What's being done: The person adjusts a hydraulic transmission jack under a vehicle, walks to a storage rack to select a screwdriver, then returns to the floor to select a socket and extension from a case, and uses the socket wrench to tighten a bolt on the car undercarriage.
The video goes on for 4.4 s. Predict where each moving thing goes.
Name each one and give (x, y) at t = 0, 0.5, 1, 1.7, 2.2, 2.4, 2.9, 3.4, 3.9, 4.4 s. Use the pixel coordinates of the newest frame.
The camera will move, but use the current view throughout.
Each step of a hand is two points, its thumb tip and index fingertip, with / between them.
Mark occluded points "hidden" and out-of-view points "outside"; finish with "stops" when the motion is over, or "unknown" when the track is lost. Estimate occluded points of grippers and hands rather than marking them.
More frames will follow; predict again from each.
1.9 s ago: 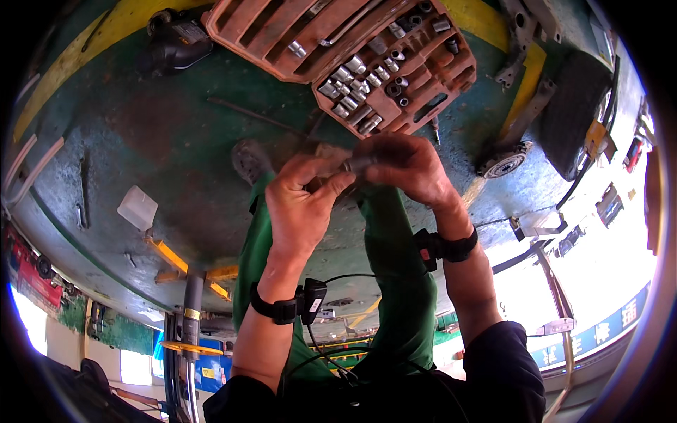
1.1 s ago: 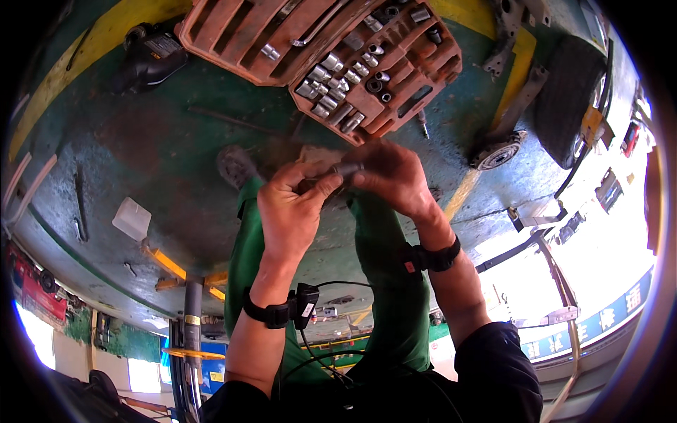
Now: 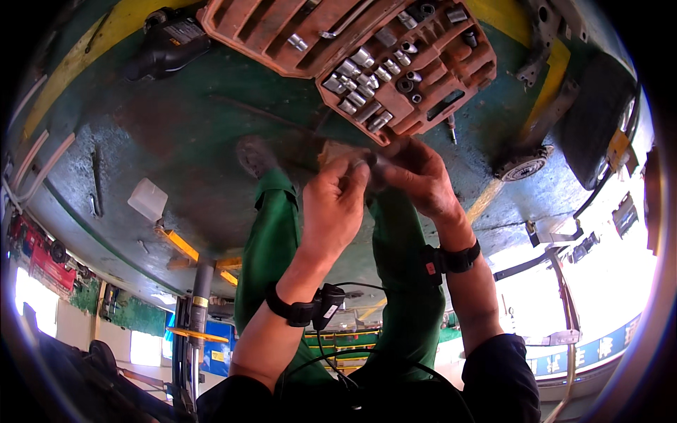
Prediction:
chrome socket: (298, 43) (298, 43) (315, 30) (394, 21) hidden hidden outside outside outside outside
L-shaped knurled socket wrench handle: (350, 17) (350, 17) (350, 17) hidden hidden hidden hidden hidden outside outside
small metal nut: (363, 161) (348, 167) (309, 165) (301, 173) outside hidden outside outside hidden hidden
dark steel socket: (374, 162) (396, 53) hidden hidden hidden hidden hidden hidden hidden hidden
left hand: (363, 167)/(366, 160) (350, 170)/(356, 164) (309, 168)/(329, 166) (299, 182)/(319, 183) outside unknown
right hand: (390, 168)/(386, 154) (386, 51)/(396, 40) (307, 39)/(323, 24) (427, 24)/(427, 23) unknown

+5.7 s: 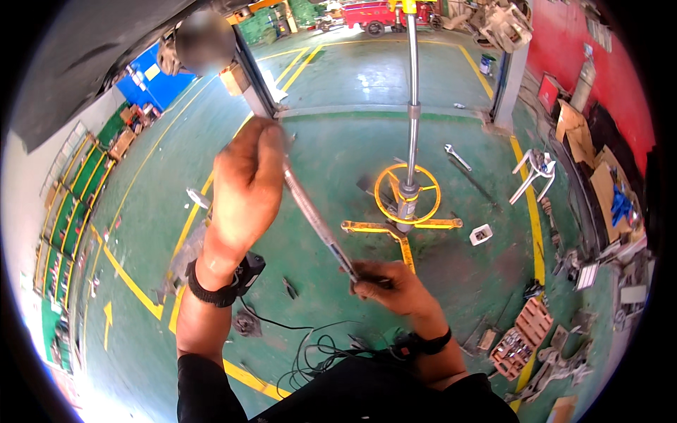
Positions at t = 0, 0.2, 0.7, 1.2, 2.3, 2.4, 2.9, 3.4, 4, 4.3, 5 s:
L-shaped knurled socket wrench handle: (317, 222) (330, 172) (347, 64) (337, 48) (355, 21) (354, 21) (343, 7) (337, 1) (329, 13) stops
left hand: (276, 130)/(284, 147) (310, 81)/(308, 92) (345, 1)/(338, 5) (325, 3)/(341, 13) (329, 6)/(355, 1) (328, 6)/(353, 2) outside outside outside outside outside
right hand: (360, 288)/(351, 266) (356, 248)/(355, 233) (362, 136)/(371, 122) (347, 106)/(354, 94) (352, 80)/(363, 72) (353, 81)/(361, 71) (347, 68)/(355, 56) (339, 56)/(346, 54) (331, 75)/(343, 70) (356, 69)/(337, 72) (329, 62)/(342, 63)

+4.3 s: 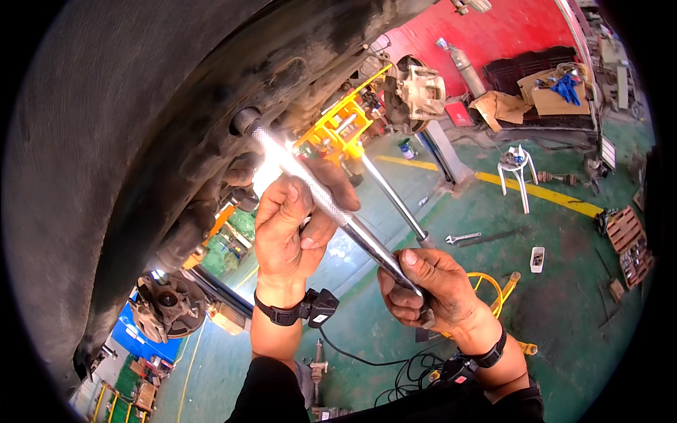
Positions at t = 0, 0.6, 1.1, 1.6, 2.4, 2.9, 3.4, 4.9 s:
L-shaped knurled socket wrench handle: (334, 209) (330, 208) (327, 196) (323, 203) (319, 205) (317, 207) (313, 194) (303, 189)
left hand: (282, 185)/(336, 174) (277, 172)/(325, 157) (265, 163)/(319, 144) (262, 168)/(306, 146) (249, 152)/(285, 131) (249, 153)/(281, 132) (245, 144)/(289, 127) (252, 144)/(286, 138)
right hand: (412, 256)/(385, 276) (371, 272)/(380, 262) (364, 254)/(362, 255) (347, 246)/(359, 245) (328, 216)/(329, 230) (318, 225)/(326, 230) (317, 213)/(329, 224) (306, 197)/(310, 214)

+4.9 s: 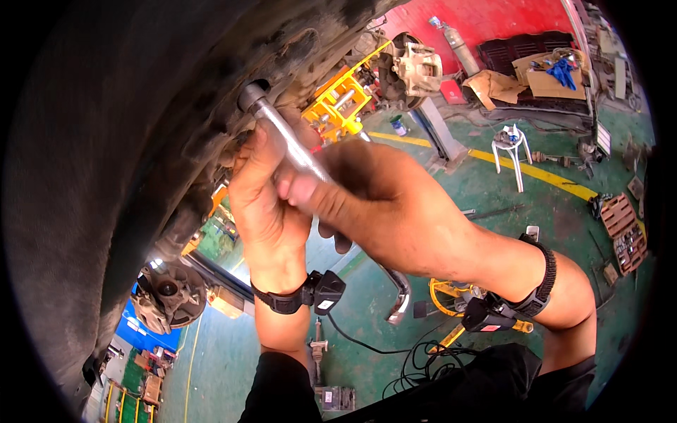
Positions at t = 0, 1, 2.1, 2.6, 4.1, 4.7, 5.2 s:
chrome socket: (253, 97) (252, 94) (251, 97) (254, 95) (332, 200) (357, 277) (365, 303)
L-shaped knurled socket wrench handle: (312, 169) (303, 152) (293, 143) (293, 141) (380, 257) (413, 305) (396, 327)
small metal nut: hidden hidden hidden hidden (318, 179) (371, 222) (395, 241)
left hand: (256, 125)/(291, 117) (243, 115)/(279, 103) (243, 120)/(288, 108) (241, 108)/(282, 100) (361, 237)/(365, 221) (388, 277)/(391, 268) (375, 307)/(380, 306)
right hand: (316, 178)/(318, 195) (307, 159)/(311, 180) (308, 167)/(318, 189) (304, 169)/(320, 193) (363, 220)/(364, 187) (366, 241)/(363, 235) (390, 247)/(387, 236)

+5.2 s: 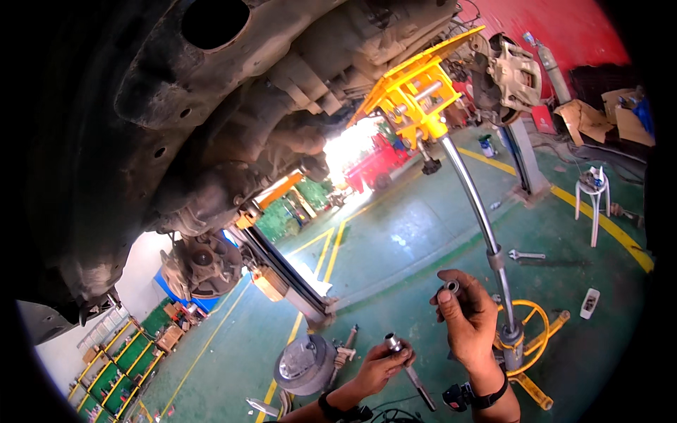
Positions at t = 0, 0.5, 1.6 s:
chrome socket: (394, 343) (365, 341) (460, 335)
L-shaped knurled socket wrench handle: (416, 381) (388, 373) (466, 375)
small metal nut: (452, 287) (394, 171) (459, 326)
left hand: (402, 350)/(409, 351) (375, 346)/(377, 348) (483, 341)/(477, 350)
right hand: (443, 293)/(444, 277) (379, 191)/(396, 153) (471, 316)/(457, 315)

